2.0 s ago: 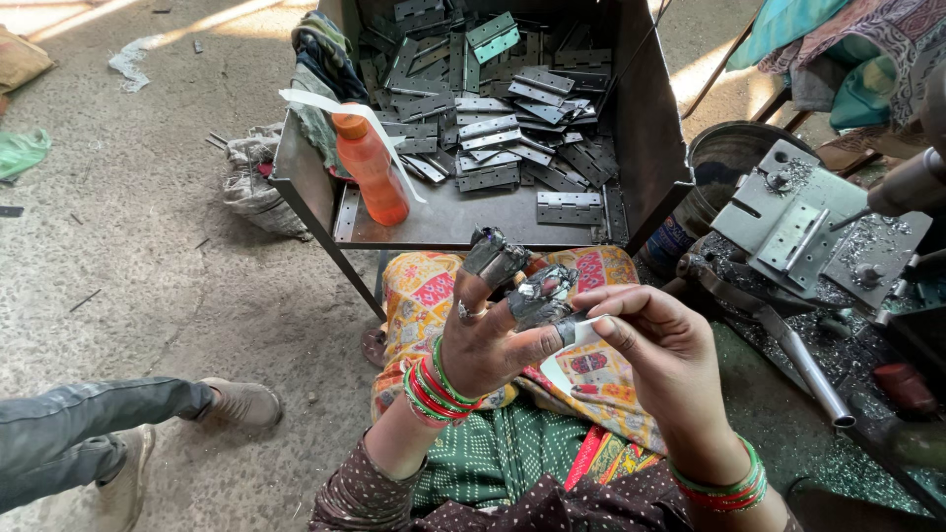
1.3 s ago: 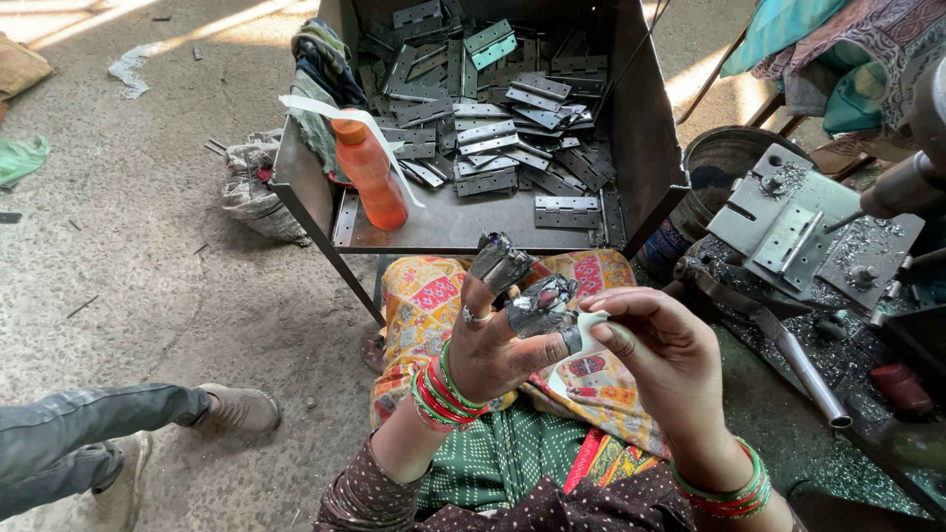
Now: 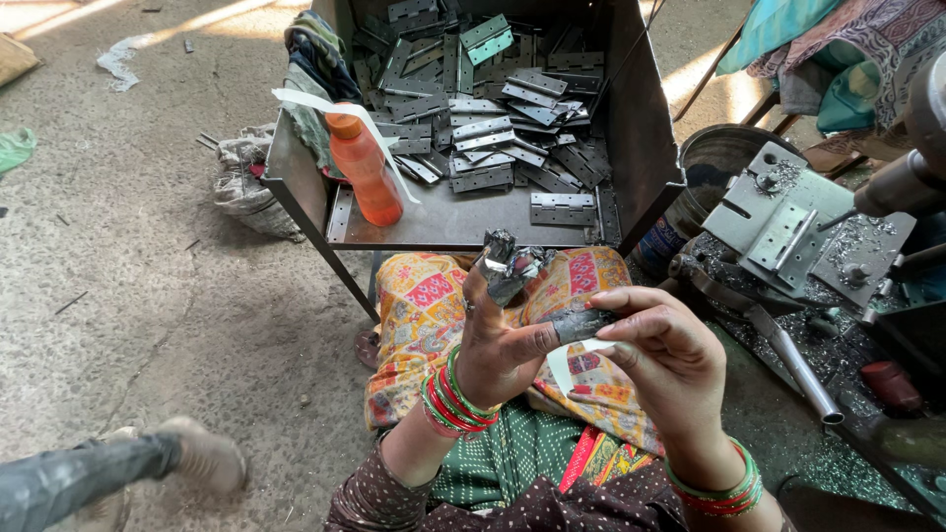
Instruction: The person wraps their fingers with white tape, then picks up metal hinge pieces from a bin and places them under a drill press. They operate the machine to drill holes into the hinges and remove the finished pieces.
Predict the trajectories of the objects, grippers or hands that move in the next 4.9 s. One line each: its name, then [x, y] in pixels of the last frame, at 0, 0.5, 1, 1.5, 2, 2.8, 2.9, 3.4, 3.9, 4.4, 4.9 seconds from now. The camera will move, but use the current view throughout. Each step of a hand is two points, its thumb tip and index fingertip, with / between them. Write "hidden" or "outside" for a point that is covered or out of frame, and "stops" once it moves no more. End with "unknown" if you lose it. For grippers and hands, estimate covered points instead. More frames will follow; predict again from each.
white tape strip: [566, 356] [573, 357] [566, 358] [596, 364] [581, 339] [535, 353] [533, 355] [545, 376] [570, 342] [561, 331] [565, 327]
left hand: [560, 331]/[574, 327] [562, 332]/[584, 335] [572, 337]/[584, 328] [580, 385]/[580, 335] [571, 399]/[578, 339] [579, 382]/[563, 370] [579, 385]/[563, 373] [578, 399]/[563, 375] [578, 396]/[562, 373] [567, 383]/[552, 352] [559, 373]/[553, 346]
right hand: [602, 348]/[609, 336] [597, 346]/[613, 327] [587, 341]/[595, 337] [592, 350]/[593, 319] [586, 355]/[585, 326] [586, 372]/[575, 357] [591, 377]/[573, 358] [594, 362]/[577, 405] [576, 342]/[555, 344] [584, 371]/[558, 351] [574, 359]/[560, 344]

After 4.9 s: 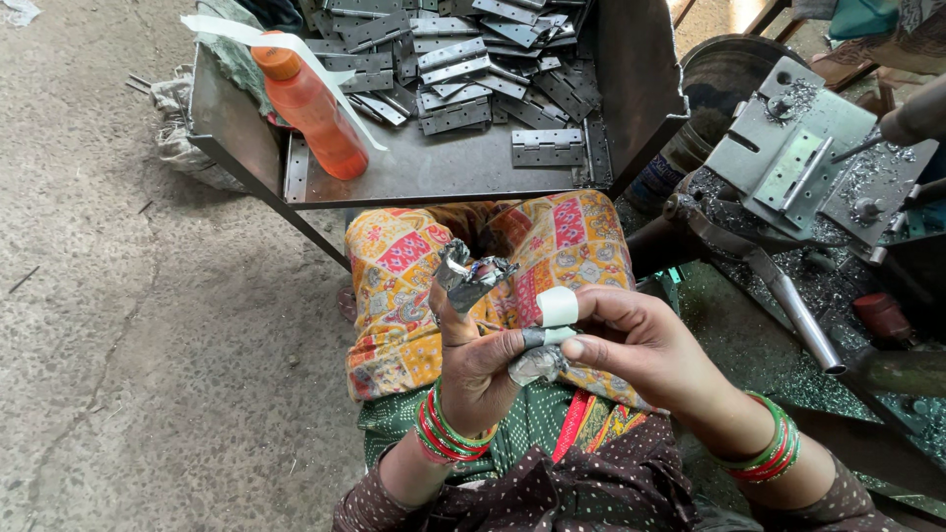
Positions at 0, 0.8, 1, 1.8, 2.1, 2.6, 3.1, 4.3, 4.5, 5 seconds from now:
white tape strip: [557, 309] [572, 312] [573, 314] [559, 308] [563, 301] [566, 282] [582, 298] [525, 293] [514, 302] [524, 295]
left hand: [553, 363]/[544, 335] [565, 399]/[563, 330] [554, 399]/[570, 332] [512, 368]/[566, 300] [529, 380]/[570, 295] [550, 366]/[567, 277] [556, 406]/[571, 261] [520, 367]/[533, 291] [520, 371]/[530, 314] [518, 360]/[528, 321]
right hand: [569, 346]/[552, 327] [571, 339]/[573, 328] [568, 336]/[574, 321] [563, 331]/[578, 309] [560, 344]/[574, 306] [572, 340]/[562, 296] [674, 276]/[677, 273] [553, 260]/[517, 308] [530, 280]/[511, 306] [533, 320]/[508, 308]

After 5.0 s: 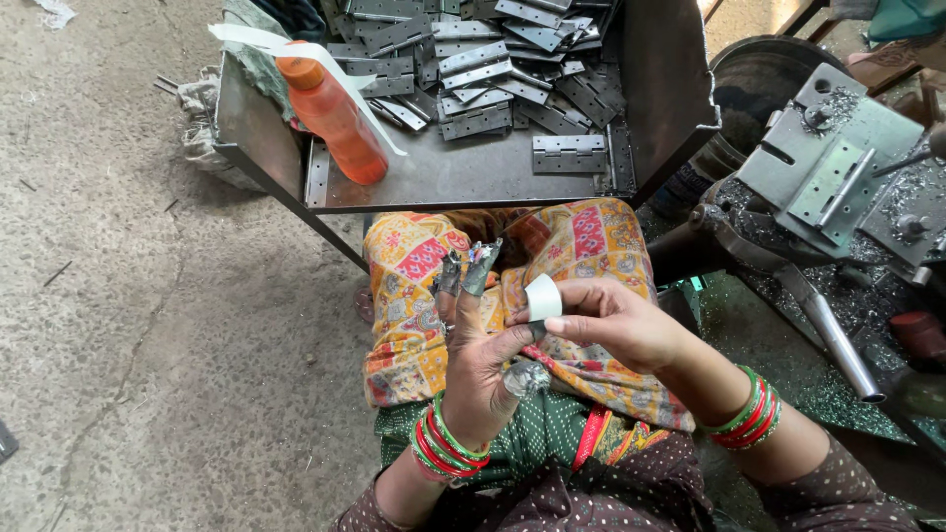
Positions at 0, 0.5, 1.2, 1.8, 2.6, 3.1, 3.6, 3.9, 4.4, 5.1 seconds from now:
white tape strip: [542, 300] [536, 299] [534, 305] [544, 275] [555, 304] [538, 323] [539, 340] [545, 352] [569, 373] [622, 322]
left hand: [536, 370]/[546, 328] [523, 354]/[540, 314] [469, 322]/[499, 256] [468, 314]/[525, 268] [569, 379]/[567, 281] [516, 349]/[534, 318] [520, 367]/[541, 346] [530, 385]/[549, 359] [567, 423]/[577, 382] [604, 368]/[602, 323]
right hand: [552, 326]/[526, 313] [554, 325]/[551, 332] [538, 324]/[542, 312] [549, 330]/[562, 315] [562, 309]/[549, 275] [566, 354]/[572, 310] [567, 360]/[579, 332] [584, 365]/[588, 347] [614, 386]/[602, 356] [605, 273]/[611, 251]

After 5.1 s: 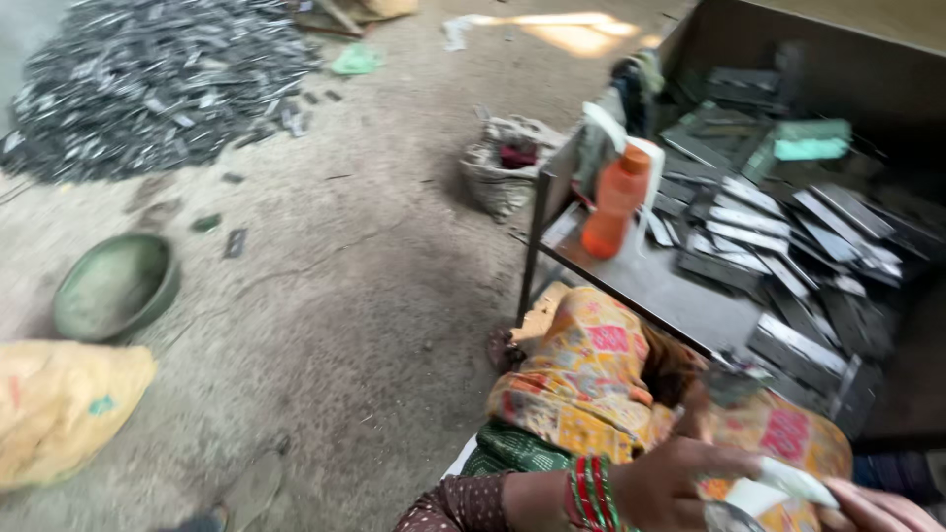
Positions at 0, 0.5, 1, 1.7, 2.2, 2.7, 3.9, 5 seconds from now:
white tape strip: [783, 483] [661, 353] [686, 373] [682, 381] [701, 377] [737, 367] [731, 386] [726, 377]
left hand: [735, 515]/[754, 472] [616, 371]/[644, 343] [657, 417]/[681, 395] [659, 410]/[681, 394] [677, 398]/[702, 390] [704, 400]/[711, 394] [705, 419]/[717, 397] [683, 392]/[695, 383]
right hand: [789, 426]/[810, 410] [717, 422]/[700, 396] [706, 360]/[684, 358] [707, 365]/[698, 380] [724, 402]/[709, 390] [737, 373]/[716, 356] [726, 413]/[737, 370] [728, 402]/[728, 399]

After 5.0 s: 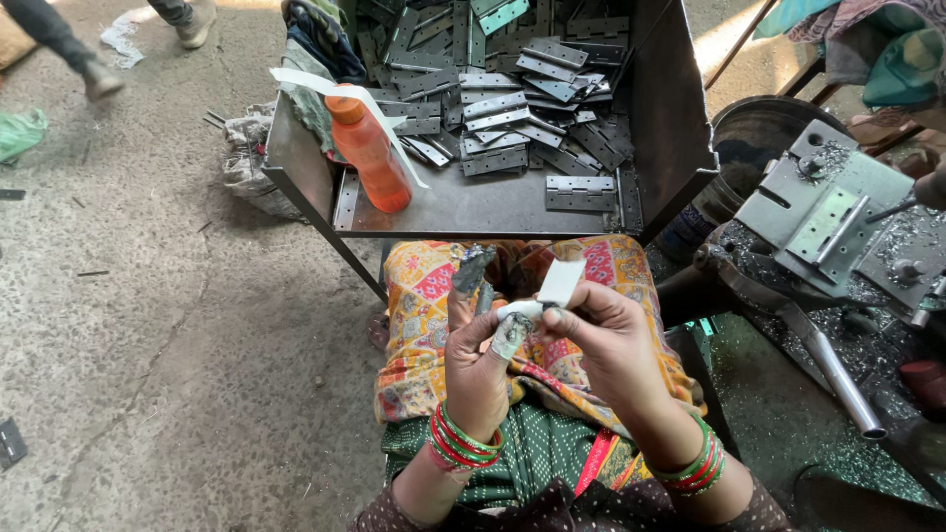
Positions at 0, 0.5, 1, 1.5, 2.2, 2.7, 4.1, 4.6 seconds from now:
white tape strip: [544, 296] [542, 304] [534, 301] [526, 318] [518, 315] [520, 322] [569, 326] [570, 319]
left hand: [519, 327]/[525, 314] [516, 333]/[523, 321] [509, 332]/[518, 317] [519, 338]/[527, 324] [517, 332]/[522, 317] [523, 337]/[520, 313] [507, 324]/[540, 270] [502, 317]/[540, 273]
right hand: [553, 317]/[553, 313] [550, 324]/[563, 318] [542, 337]/[553, 298] [548, 333]/[553, 313] [538, 333]/[543, 304] [534, 353]/[530, 306] [597, 344]/[598, 339] [599, 343]/[595, 334]

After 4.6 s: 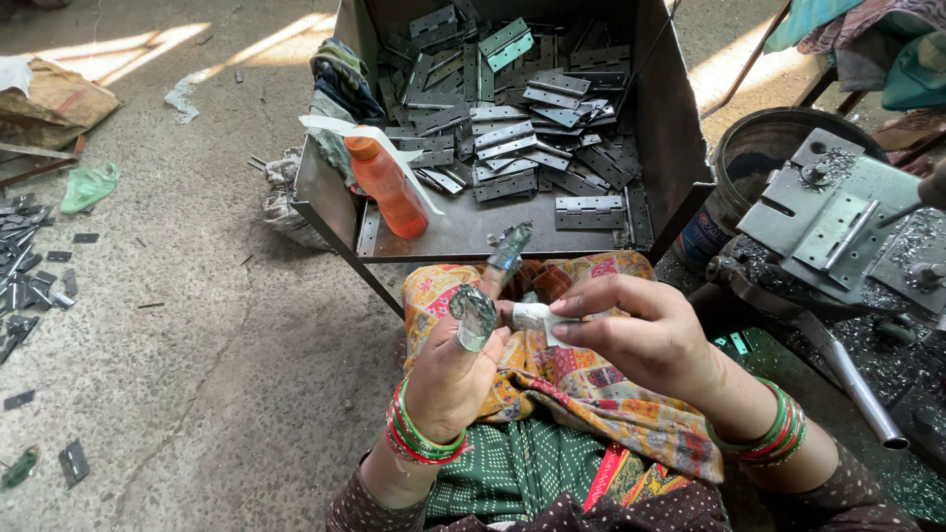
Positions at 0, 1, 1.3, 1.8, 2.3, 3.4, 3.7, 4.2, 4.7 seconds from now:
white tape strip: [540, 319] [519, 309] [514, 320] [503, 305] [519, 307] [540, 301] [542, 304] [546, 308] [466, 314]
left hand: [475, 318]/[517, 280] [463, 338]/[493, 298] [485, 354]/[511, 321] [459, 335]/[490, 295] [447, 334]/[491, 311] [543, 357]/[532, 307] [550, 362]/[538, 319] [540, 345]/[544, 311] [423, 326]/[473, 297]
right hand: [569, 342]/[562, 332] [546, 317]/[558, 275] [531, 320]/[537, 306] [600, 288]/[524, 253] [542, 291]/[503, 300] [578, 270]/[534, 280] [575, 270]/[552, 306] [583, 289]/[518, 285] [571, 317]/[522, 244]

